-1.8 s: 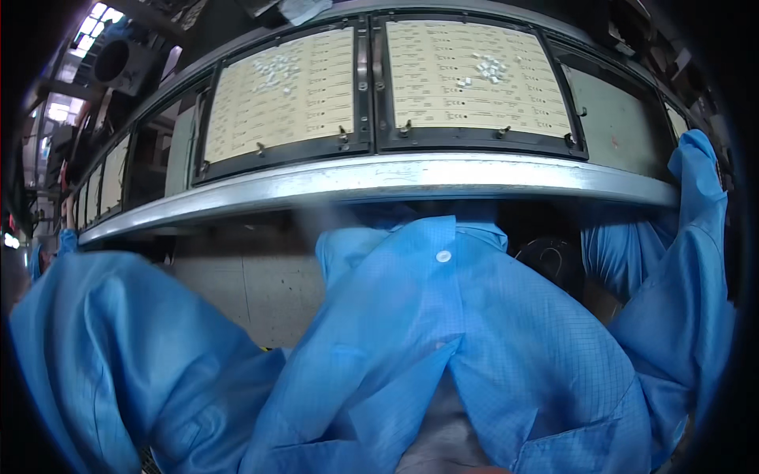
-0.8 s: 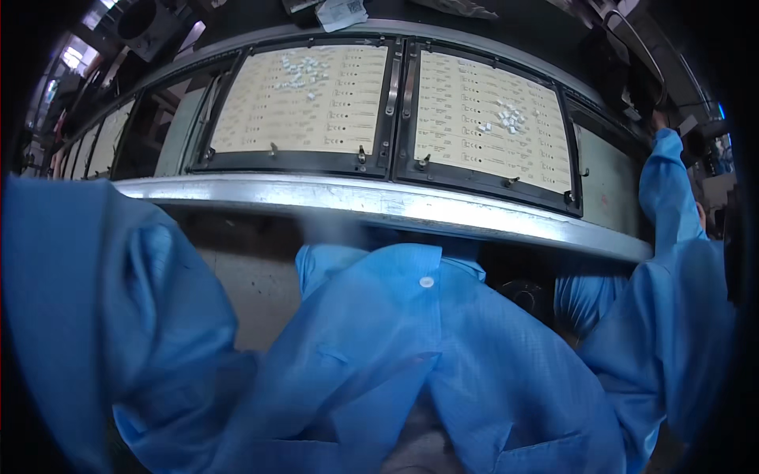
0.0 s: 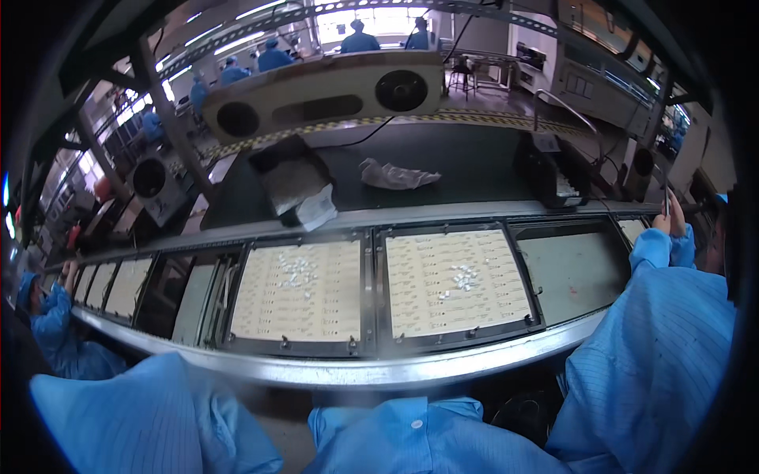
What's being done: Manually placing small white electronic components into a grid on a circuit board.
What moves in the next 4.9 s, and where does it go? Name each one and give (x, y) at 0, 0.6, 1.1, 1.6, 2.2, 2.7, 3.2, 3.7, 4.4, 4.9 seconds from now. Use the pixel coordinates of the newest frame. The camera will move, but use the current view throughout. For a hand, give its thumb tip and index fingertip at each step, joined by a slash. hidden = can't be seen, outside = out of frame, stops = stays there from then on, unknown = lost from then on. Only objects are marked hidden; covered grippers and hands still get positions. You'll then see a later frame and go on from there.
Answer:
cream circuit board in black carrier: (299, 292) (299, 292) (299, 292) (299, 292) (299, 292) (299, 292) (299, 292) (299, 292) (312, 289) (327, 277)
small white component: hidden hidden hidden (491, 262) (490, 264) (491, 251) (493, 249) (499, 243) (431, 251) (333, 247)
small white component: hidden hidden hidden hidden (432, 242) (423, 251) (426, 257) (351, 215) hidden hidden
right hand: (646, 317)/(646, 316) (671, 305)/(666, 260) (493, 266)/(489, 259) (495, 267)/(492, 263) (495, 269)/(490, 264) (495, 253)/(494, 248) (492, 249)/(497, 245) (502, 246)/(504, 243) (434, 260)/(427, 247) (341, 251)/(337, 246)

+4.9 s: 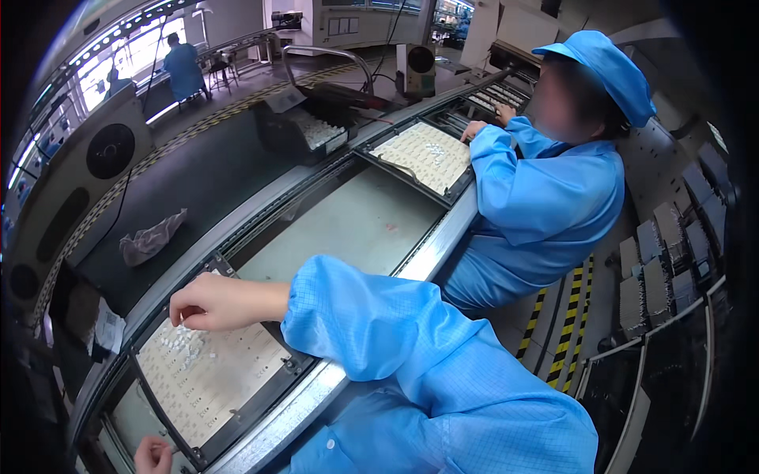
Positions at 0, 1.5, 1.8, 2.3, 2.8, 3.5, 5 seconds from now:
small white component: (180, 325) (178, 306) (178, 308) (178, 308) (178, 308) (178, 308) hidden
small white component: hidden hidden hidden (197, 280) (201, 287) (204, 290) (213, 284)
left hand: (165, 447)/(162, 445) (150, 340)/(152, 338) (153, 342)/(156, 341) (168, 324)/(172, 324) (148, 342)/(148, 337) (152, 348)/(153, 342) (163, 336)/(162, 331)
right hand: (191, 321)/(182, 320) (187, 295)/(184, 291) (189, 291)/(185, 290) (200, 277)/(195, 276) (207, 282)/(202, 282) (210, 286)/(207, 285) (218, 279)/(213, 277)

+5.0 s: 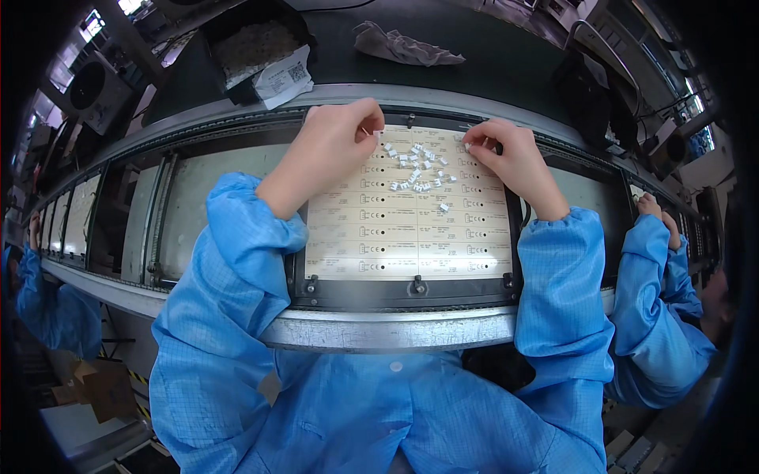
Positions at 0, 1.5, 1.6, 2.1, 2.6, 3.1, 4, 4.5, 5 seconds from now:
small white component: (467, 146) hidden hidden (454, 137) stops
small white component: (377, 133) (360, 142) (360, 143) hidden hidden hidden (364, 130) stops
small white component: hidden hidden hidden (384, 146) (384, 146) (383, 150) (371, 155) (364, 158) hidden
small white component: hidden hidden hidden (451, 172) (451, 172) (451, 172) (453, 172) (488, 149) (470, 155)
left hand: (373, 137)/(375, 132) (351, 140)/(355, 136) (351, 145)/(354, 144) (355, 153)/(356, 152) (359, 152)/(361, 146) (376, 149)/(376, 142) (354, 161)/(355, 157) (354, 160)/(359, 157) (358, 167)/(360, 165)
right hand: (473, 146)/(469, 140) (443, 160)/(444, 155) (446, 159)/(445, 154) (467, 145)/(467, 143) (469, 150)/(469, 145) (475, 157)/(469, 148) (462, 172)/(461, 162) (486, 156)/(489, 146) (474, 158)/(473, 153)

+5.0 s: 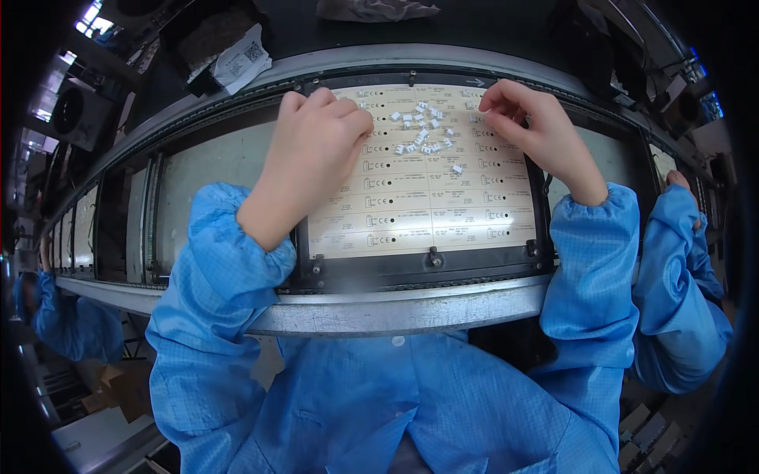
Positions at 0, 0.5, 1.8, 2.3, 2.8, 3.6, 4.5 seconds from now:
small white component: (484, 113) (485, 121) (480, 129) hidden hidden hidden (473, 119)
small white component: (396, 116) (396, 116) (360, 119) (363, 134) (361, 149) hidden (368, 147)
small white component: hidden hidden (459, 132) (447, 136) (460, 119) (485, 124) (482, 144)
left hand: (361, 135)/(363, 132) (374, 111)/(377, 109) (352, 122)/(357, 116) (356, 137)/(360, 131) (349, 151)/(359, 146) (387, 130)/(388, 116) (354, 121)/(353, 109)
right hand: (488, 116)/(486, 111) (493, 128)/(485, 120) (483, 133)/(478, 124) (455, 129)/(453, 123) (463, 114)/(465, 110) (486, 129)/(483, 120) (486, 149)/(482, 140)

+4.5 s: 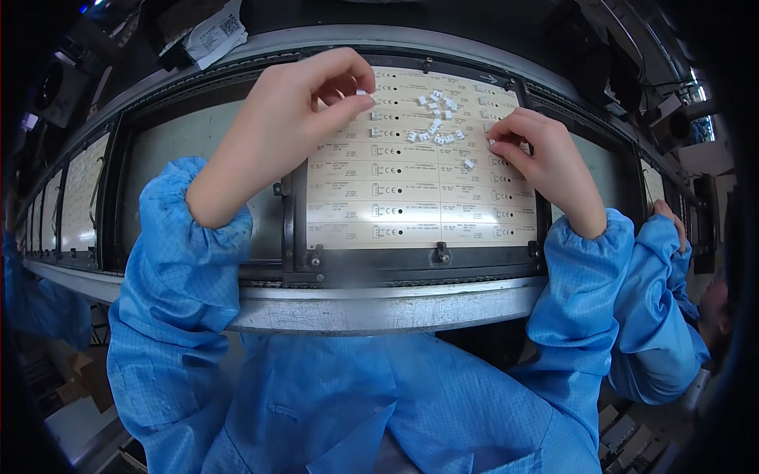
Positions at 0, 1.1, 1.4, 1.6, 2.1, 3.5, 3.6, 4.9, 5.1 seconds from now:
small white component: (362, 94) (374, 141) (377, 150) (384, 150) (381, 150) hidden hidden hidden hidden
small white component: hidden (475, 128) (479, 128) (489, 124) (485, 123) (504, 160) (502, 156) hidden hidden
small white component: (468, 164) (468, 164) (468, 164) (468, 164) (468, 164) (468, 164) (468, 164) (501, 154) (498, 150)
left hand: (367, 103)/(366, 89) (360, 148)/(368, 137) (363, 158)/(374, 148) (365, 157)/(378, 146) (360, 157)/(374, 146) (411, 132)/(412, 125) (408, 131)/(412, 124) (387, 171)/(392, 170) (377, 169)/(381, 170)
right hand: (496, 147)/(493, 138) (480, 134)/(477, 124) (486, 132)/(482, 120) (495, 134)/(489, 122) (492, 132)/(487, 118) (509, 167)/(508, 156) (507, 165)/(506, 154) (501, 160)/(500, 148) (502, 157)/(497, 141)

